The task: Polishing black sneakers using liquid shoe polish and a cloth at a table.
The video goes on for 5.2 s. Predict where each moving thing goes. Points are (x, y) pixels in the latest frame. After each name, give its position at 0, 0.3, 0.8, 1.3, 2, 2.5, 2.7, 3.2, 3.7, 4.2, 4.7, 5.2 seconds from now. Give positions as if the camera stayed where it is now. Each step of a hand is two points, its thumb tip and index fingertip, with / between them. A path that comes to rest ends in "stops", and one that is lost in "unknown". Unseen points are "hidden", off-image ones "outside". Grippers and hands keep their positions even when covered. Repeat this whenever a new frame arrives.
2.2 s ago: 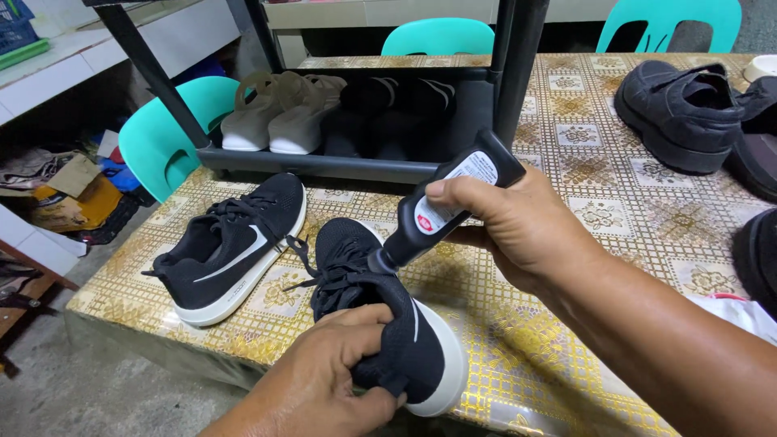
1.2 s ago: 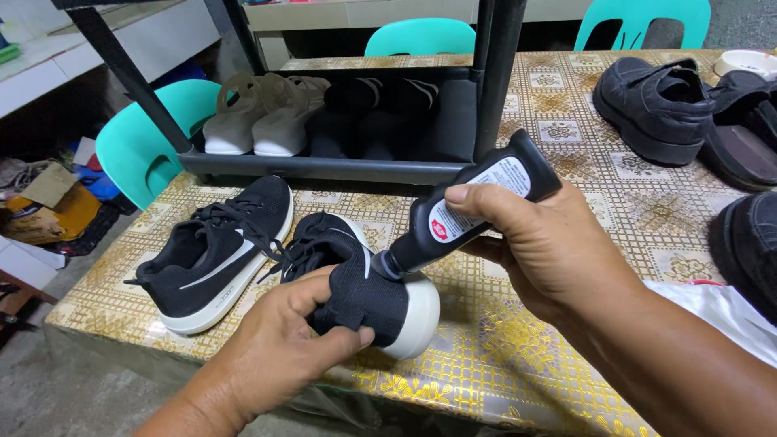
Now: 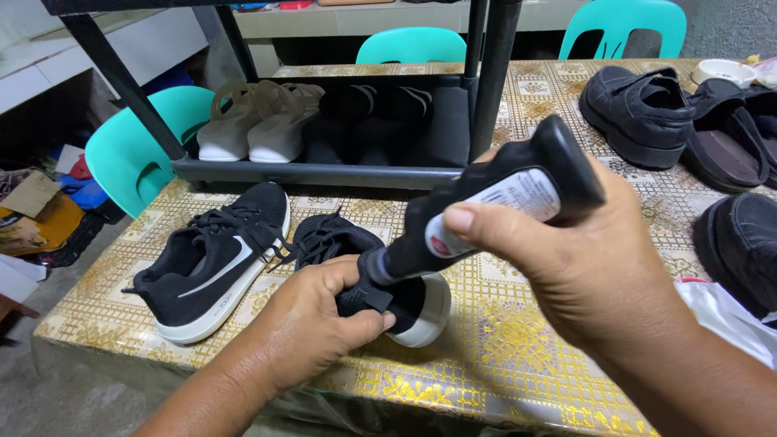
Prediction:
black sneaker with white sole: (364, 277) (365, 276) (361, 280) (353, 289) (381, 279) (381, 279) (381, 279) (381, 279) (381, 279) (381, 279) (326, 297) (310, 291)
black liquid shoe polish bottle: (486, 206) (499, 244) (490, 256) (566, 271) (623, 295) (621, 290) (620, 299) stops
white cloth: (728, 320) (728, 320) (728, 320) (728, 320) (728, 320) (728, 320) (728, 320) (728, 320) (706, 310) (587, 381) (482, 316) (413, 295)
left hand: (389, 321)/(399, 298) (387, 332)/(394, 310) (383, 336)/(390, 315) (330, 360)/(342, 336) (380, 283)/(415, 270) (459, 310)/(477, 289) (533, 340)/(558, 310) (567, 339)/(566, 288) (529, 337)/(529, 295) (352, 263)/(358, 250) (349, 273)/(344, 305) (317, 277)/(331, 303)
right hand: (463, 219)/(479, 188) (480, 255)/(485, 241) (478, 261)/(487, 254) (584, 251)/(560, 266) (620, 301)/(576, 311) (641, 307)/(582, 327) (643, 317)/(591, 328) (680, 330)/(680, 345) (687, 347)/(710, 335) (632, 377)/(624, 376) (495, 312)/(487, 303) (424, 277)/(429, 257)

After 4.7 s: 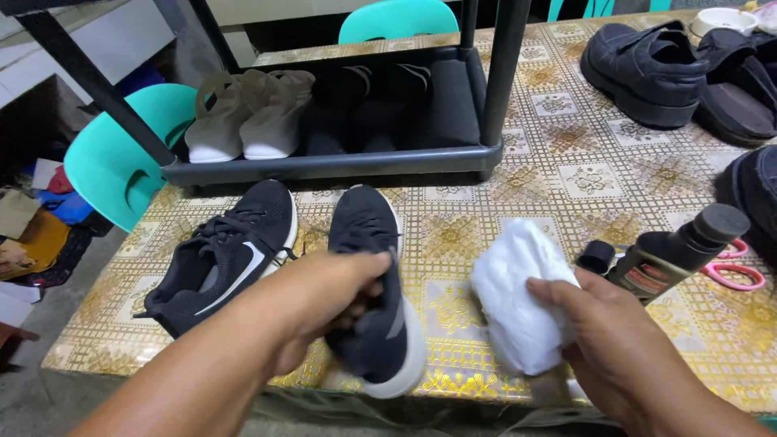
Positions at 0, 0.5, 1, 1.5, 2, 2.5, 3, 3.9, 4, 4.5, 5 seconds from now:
black sneaker with white sole: (370, 291) (353, 286) (352, 291) (355, 281) (361, 291) (232, 220) (99, 240) (166, 234) (162, 233) (167, 235) (149, 236)
black sneaker with white sole: (225, 261) (225, 261) (225, 261) (225, 261) (225, 261) (225, 261) (225, 261) (210, 264) (210, 265) (210, 269) (223, 269)
white cloth: (524, 295) (457, 280) (382, 265) (379, 310) (477, 270) (439, 262) (428, 276) stops
left hand: (383, 263)/(379, 296) (349, 270)/(363, 295) (359, 276)/(356, 301) (356, 274)/(366, 296) (368, 277)/(369, 307) (220, 207)/(228, 236) (90, 221)/(92, 229) (159, 262)/(168, 265) (155, 260)/(165, 262) (164, 257)/(168, 267) (114, 250)/(120, 252)
right hand: (535, 290)/(523, 281) (461, 260)/(462, 238) (399, 285)/(377, 263) (400, 338)/(371, 314) (479, 257)/(462, 242) (439, 251)/(433, 227) (352, 245)/(365, 178) (177, 333)/(187, 296) (171, 329)/(188, 295) (171, 335)/(178, 304) (177, 333)/(172, 275)

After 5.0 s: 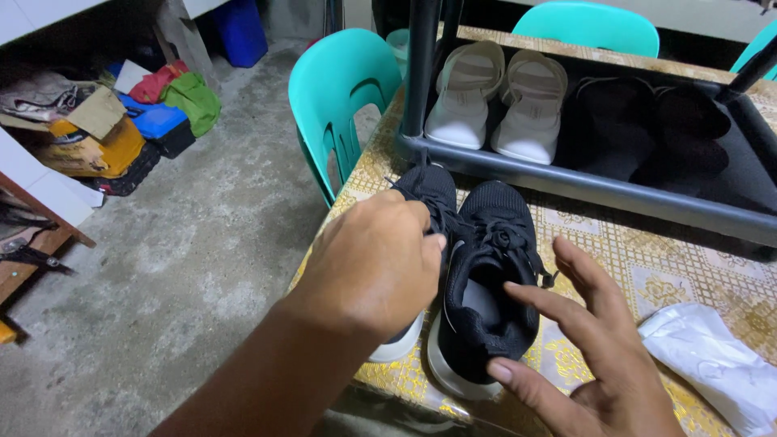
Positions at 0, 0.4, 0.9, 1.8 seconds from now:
black sneaker with white sole: (419, 218) (409, 243) (409, 243) hidden
left hand: (440, 240)/(420, 238) (506, 281)/(507, 261) outside outside
right hand: (495, 367)/(512, 293) (572, 377)/(592, 319) outside outside

